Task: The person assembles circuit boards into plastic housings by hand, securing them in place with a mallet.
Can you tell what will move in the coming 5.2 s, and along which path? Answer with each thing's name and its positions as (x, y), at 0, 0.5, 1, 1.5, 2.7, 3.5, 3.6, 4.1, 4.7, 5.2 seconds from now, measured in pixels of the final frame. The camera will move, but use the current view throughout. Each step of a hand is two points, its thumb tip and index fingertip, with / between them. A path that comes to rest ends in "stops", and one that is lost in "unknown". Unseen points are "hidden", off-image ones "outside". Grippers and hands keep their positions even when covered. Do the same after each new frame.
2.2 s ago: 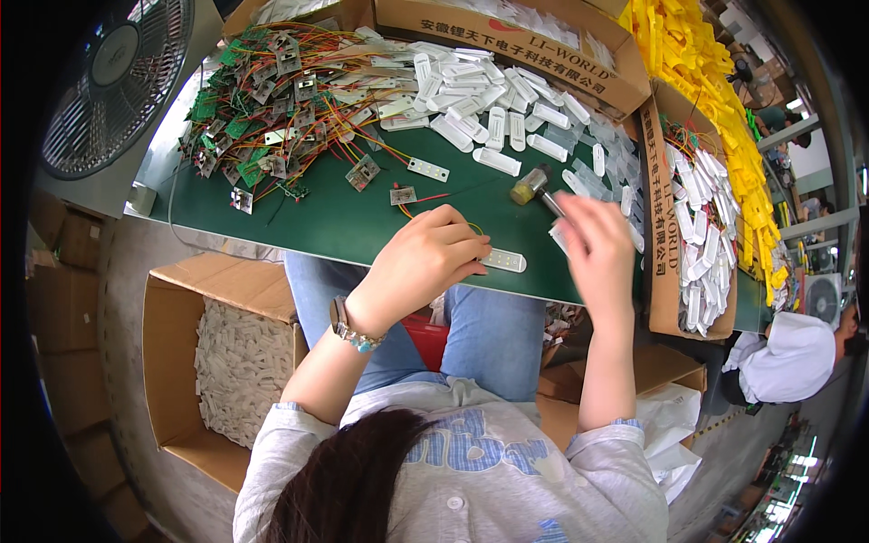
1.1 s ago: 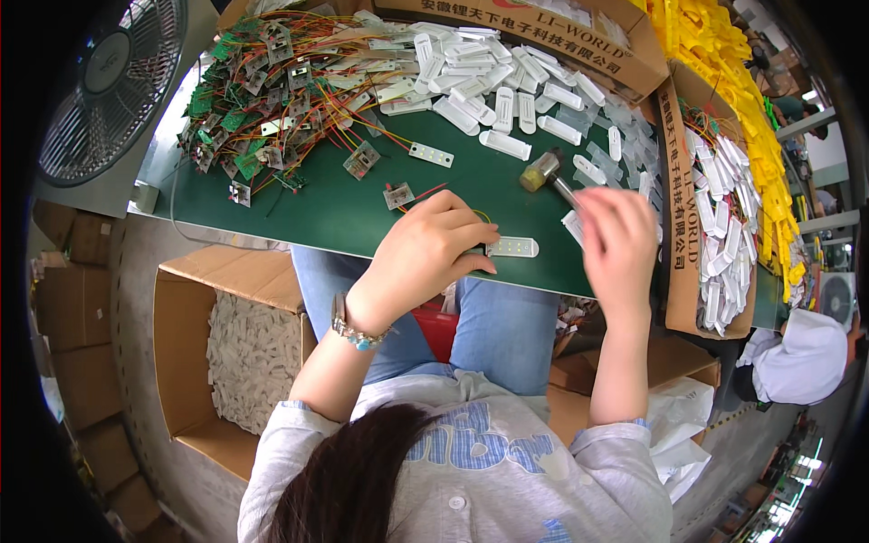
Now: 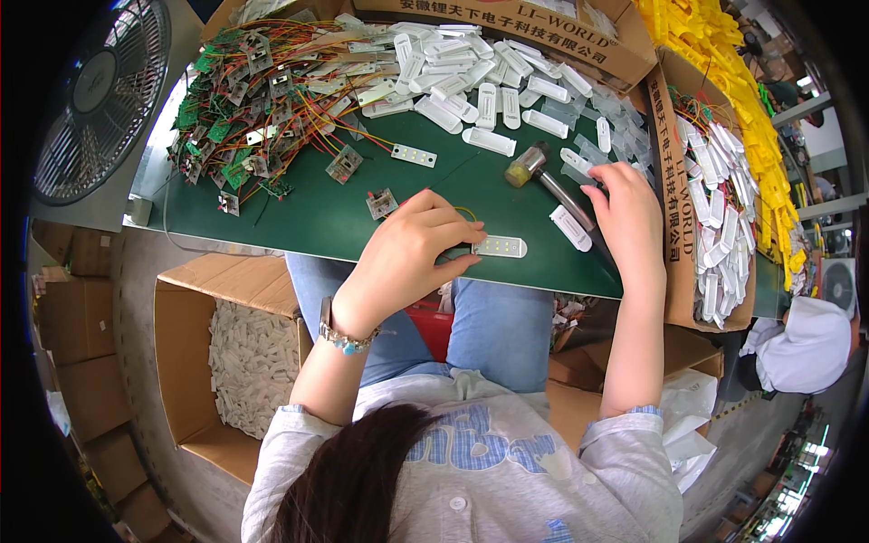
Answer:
mallet with yellow tip and black handle: (570, 205) (570, 205) (570, 205) (570, 205) (620, 249) (648, 287) (543, 271) (558, 205) (572, 216) (572, 216)
circuit board with wired LED strip: (382, 204) (383, 204) (383, 204) (381, 204) (385, 199) (381, 200) (380, 200) (378, 201) (704, 145) hidden
white plastic housing: (500, 246) (499, 245) (493, 245) (497, 246) (503, 245) (500, 245) (499, 244) (497, 238) (747, 148) hidden
translucent plastic cover: (578, 175) (533, 235) (501, 244) (502, 244) (506, 245) (503, 245) (501, 244) (500, 238) (750, 149) hidden
left hand: (470, 261)/(478, 238) (469, 260)/(480, 237) (470, 259)/(486, 212) (471, 265)/(476, 233) (479, 262)/(484, 237) (476, 265)/(476, 217) (477, 267)/(474, 209) (469, 262)/(460, 191) (474, 254)/(458, 179) (477, 243)/(474, 170)
right hand: (588, 186)/(595, 177) (550, 249)/(546, 237) (515, 265)/(499, 245) (514, 262)/(494, 245) (607, 303)/(623, 282) (602, 326)/(611, 317) (570, 319)/(585, 304) (583, 255)/(595, 224) (740, 152)/(754, 113) (558, 139)/(561, 138)

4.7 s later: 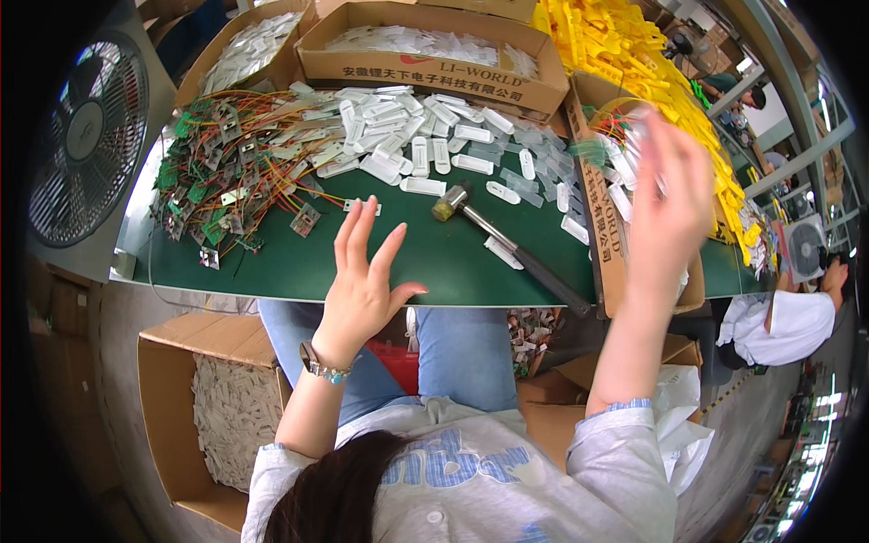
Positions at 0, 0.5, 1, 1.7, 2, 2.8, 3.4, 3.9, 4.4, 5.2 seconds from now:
circuit board with wired LED strip: (304, 220) (304, 220) (304, 220) (305, 212) (308, 212) (358, 213) (357, 207) (350, 197) (358, 200) (357, 202)
right hand: (638, 148)/(641, 110) (484, 176)/(488, 175) (463, 150)/(461, 139) (440, 267)/(428, 251) (433, 267)/(425, 250) (438, 267)/(435, 220) (438, 271)/(432, 240) (434, 269)/(424, 256) (439, 261)/(428, 252) (439, 260)/(425, 250)

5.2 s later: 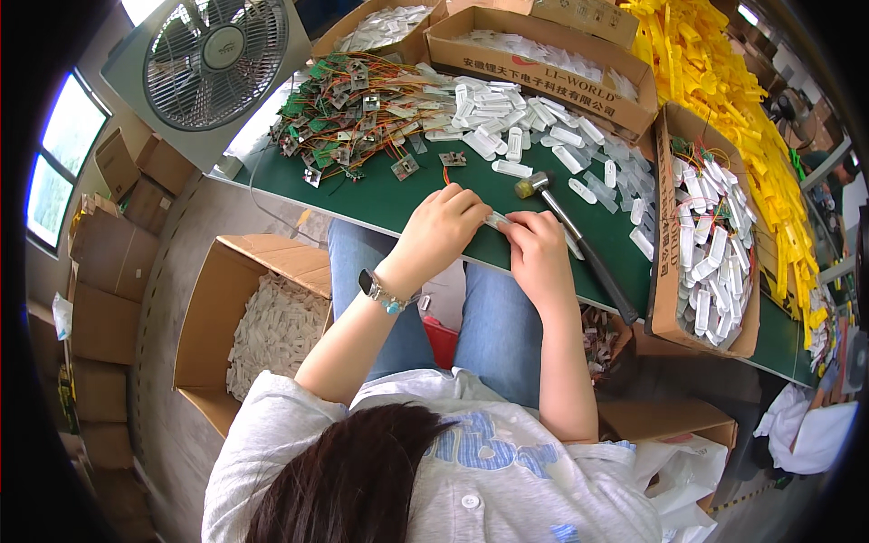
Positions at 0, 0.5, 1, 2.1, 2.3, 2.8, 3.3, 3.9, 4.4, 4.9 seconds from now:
circuit board with wired LED strip: (452, 159) (452, 159) (442, 173) (444, 169) (443, 170) (446, 170) (445, 178) (437, 182) stops
translucent plastic cover: hidden hidden hidden hidden hidden hidden (616, 193) (538, 233) (501, 233) (498, 234)
left hand: (474, 224)/(484, 214) (478, 223)/(479, 220) (473, 238)/(478, 231) (479, 235)/(493, 219) (480, 236)/(493, 220) (488, 237)/(496, 219) (492, 241)/(497, 225) (485, 248)/(494, 226) (486, 249)/(493, 212) (485, 248)/(488, 227)
right hand: (512, 239)/(502, 225) (516, 247)/(505, 229) (515, 251)/(504, 232) (510, 251)/(500, 234) (512, 251)/(501, 234) (576, 215)/(573, 204) (624, 207)/(623, 200) (550, 258)/(545, 237) (519, 253)/(510, 230) (511, 253)/(505, 233)

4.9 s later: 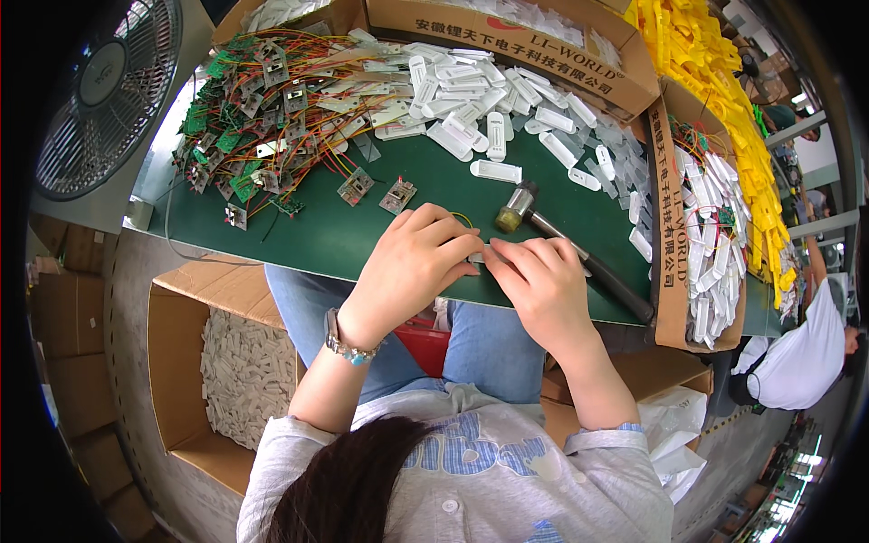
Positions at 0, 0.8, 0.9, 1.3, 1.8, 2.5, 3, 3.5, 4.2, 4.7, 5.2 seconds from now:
mallet with yellow tip and black handle: (568, 243) (561, 244) (552, 247) (601, 266) (693, 281) (569, 226) stops
circuit board with wired LED strip: (398, 195) (398, 191) (399, 191) (400, 192) (403, 191) (402, 194) (401, 192) (400, 191) (427, 180) hidden hidden
white plastic housing: (482, 255) (497, 252) (498, 251) (496, 252) (499, 252) (498, 251) (498, 250) (497, 250) (521, 199) hidden hidden
translucent plastic cover: (485, 254) (500, 252) (501, 251) (499, 252) (502, 251) (501, 251) (501, 250) (500, 250) (524, 199) hidden hidden
white plastic housing: (496, 171) (496, 171) (496, 171) (496, 171) (496, 171) (496, 171) (496, 161) (539, 184) (554, 223) (562, 247) (562, 247)
left hand: (470, 272)/(473, 248) (476, 266)/(478, 244) (474, 264)/(476, 243) (475, 267)/(479, 245) (478, 269)/(477, 230) (473, 269)/(469, 226) (472, 265)/(468, 227) (474, 267)/(469, 231) (418, 218)/(440, 185) (414, 227)/(443, 167) (424, 229)/(449, 177)
right hand: (501, 274)/(492, 252) (596, 307)/(610, 281) (574, 324)/(581, 303) (614, 331)/(626, 320) (624, 329)/(636, 318) (612, 282)/(616, 248) (511, 154)/(517, 144) (548, 189)/(549, 164) (535, 229)/(529, 200) (773, 175)/(782, 166) (636, 125)/(633, 118)

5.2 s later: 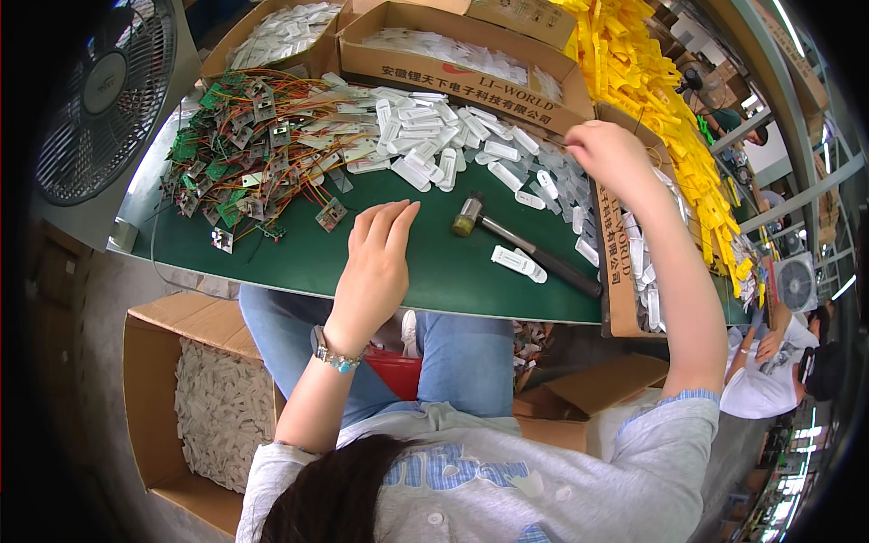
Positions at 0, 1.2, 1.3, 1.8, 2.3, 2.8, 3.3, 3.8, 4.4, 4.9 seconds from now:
white plastic housing: hidden (481, 281) (481, 281) (466, 270) (458, 272) (454, 271) (459, 269) (462, 272) (472, 281) (473, 279)
green circuit board with wired LED strip: hidden hidden hidden hidden hidden (245, 64) (312, 74) (325, 33) (356, 218) (361, 220)
left hand: (392, 252)/(413, 204) (310, 230)/(318, 213) (301, 225)/(307, 209) (277, 94)/(284, 84) (310, 82)/(309, 76) outside outside outside (442, 294)/(459, 269) (443, 307)/(462, 283)
right hand: (574, 149)/(572, 143) (494, 311)/(484, 286) (492, 309)/(481, 288) (481, 288)/(472, 273) (471, 291)/(464, 277) (469, 290)/(463, 276) (472, 288)/(466, 275) (475, 290)/(468, 276) (474, 291)/(487, 268) (482, 293)/(473, 273)

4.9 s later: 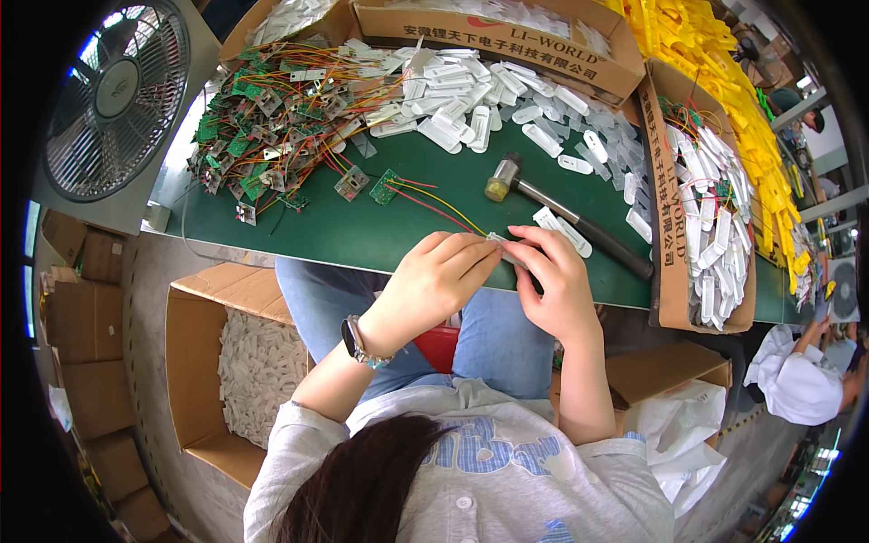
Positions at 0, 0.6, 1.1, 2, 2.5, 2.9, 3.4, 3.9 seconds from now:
white plastic housing: (508, 250) (512, 247) (503, 251) (492, 250) stops
green circuit board with wired LED strip: (386, 186) (404, 184) (396, 187) (375, 224) (386, 205) (398, 186) (409, 180) (394, 195)
left hand: (474, 280)/(496, 254) (429, 451)/(467, 508) (462, 316)/(491, 283) (456, 276)/(468, 259) (471, 264)/(475, 237) (469, 261)/(481, 240) (476, 264)/(489, 233) (477, 269)/(481, 235)
right hand: (519, 266)/(508, 243) (517, 272)/(507, 249) (520, 279)/(503, 254) (509, 279)/(497, 252) stops

